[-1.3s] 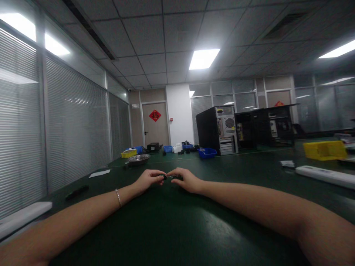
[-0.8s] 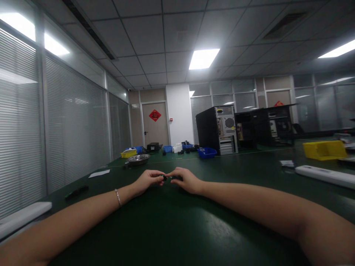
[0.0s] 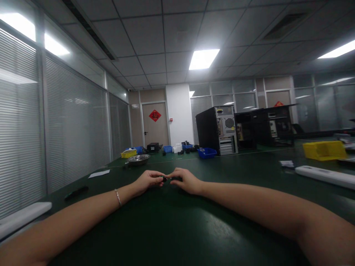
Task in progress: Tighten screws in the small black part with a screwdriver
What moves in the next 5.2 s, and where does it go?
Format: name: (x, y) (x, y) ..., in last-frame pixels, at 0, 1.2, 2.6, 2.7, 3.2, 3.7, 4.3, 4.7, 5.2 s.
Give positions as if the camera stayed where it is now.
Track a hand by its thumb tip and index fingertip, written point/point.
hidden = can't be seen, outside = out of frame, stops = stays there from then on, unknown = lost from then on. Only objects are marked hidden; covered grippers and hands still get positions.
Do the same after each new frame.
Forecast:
small black part: (164, 180) (162, 172) (163, 179) (163, 182) (164, 186) (161, 187) (163, 182) (162, 182) (166, 182)
left hand: (163, 180)/(167, 177) (162, 176)/(164, 172) (163, 177)/(166, 176) (164, 179)/(167, 179) (166, 181)/(171, 181) (168, 194)/(166, 188) (163, 180)/(166, 180) (165, 175)/(168, 181) (167, 174)/(169, 179)
right hand: (172, 184)/(167, 178) (172, 180)/(167, 173) (174, 176)/(170, 170) (174, 176)/(170, 170) (174, 177)/(169, 171) (174, 190)/(169, 183) (173, 185)/(171, 184) (171, 179)/(168, 178) (171, 180)/(170, 179)

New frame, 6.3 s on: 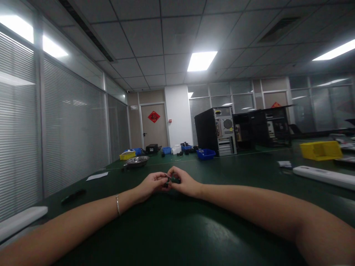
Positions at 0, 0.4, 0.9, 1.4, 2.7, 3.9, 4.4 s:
small black part: (166, 183) (163, 177) (126, 167) (143, 170) (164, 180) (163, 182) (159, 191)
green-handled screwdriver: (175, 180) (174, 180) (173, 179) (175, 173) (174, 172) (177, 174) (170, 186)
left hand: (168, 179)/(171, 178) (164, 175)/(167, 171) (129, 163)/(130, 164) (145, 167)/(147, 169) (163, 177)/(167, 178) (163, 179)/(167, 180) (162, 192)/(166, 191)
right hand: (170, 186)/(168, 178) (169, 186)/(167, 177) (169, 184)/(167, 181) (172, 178)/(169, 176) (173, 178)/(173, 178) (175, 177)/(176, 177) (171, 193)/(169, 188)

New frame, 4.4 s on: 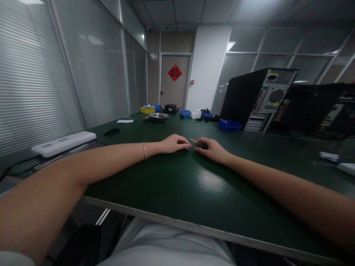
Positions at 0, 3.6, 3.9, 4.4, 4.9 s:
green-handled screwdriver: (201, 145) (207, 157) (202, 153) (200, 150) (202, 149)
left hand: (191, 147)/(193, 147) (181, 133)/(185, 129) (186, 154)/(187, 147) (185, 145)/(186, 144) (186, 147)/(190, 145)
right hand: (197, 150)/(194, 146) (212, 126)/(205, 120) (196, 158)/(190, 149) (194, 152)/(190, 149) (195, 151)/(191, 148)

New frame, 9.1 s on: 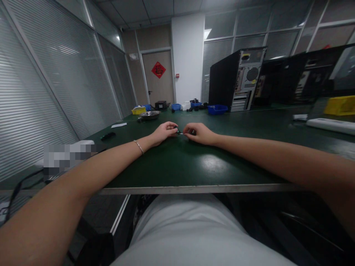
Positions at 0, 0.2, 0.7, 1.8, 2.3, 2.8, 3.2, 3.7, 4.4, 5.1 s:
left hand: (178, 131)/(178, 127) (179, 132)/(179, 127) (179, 132)/(181, 129) (178, 131)/(180, 128) (179, 132)/(181, 130) (178, 132)/(182, 129) (178, 134)/(182, 130) (177, 132)/(181, 129) (178, 133)/(181, 130) (180, 135)/(180, 136)

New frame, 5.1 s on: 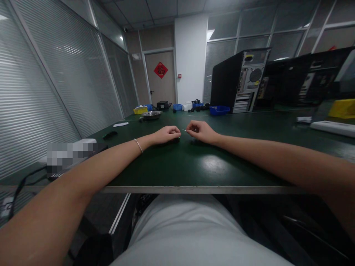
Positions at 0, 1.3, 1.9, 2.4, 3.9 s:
small black part: (175, 133) (175, 135) (182, 133) (183, 132) (182, 129)
left hand: (182, 135)/(181, 137) (176, 142)/(182, 134) (185, 142)/(187, 132) (184, 140)/(185, 130) (183, 134)/(185, 126)
right hand: (189, 133)/(188, 132) (187, 143)/(184, 139) (186, 136)/(186, 131) stops

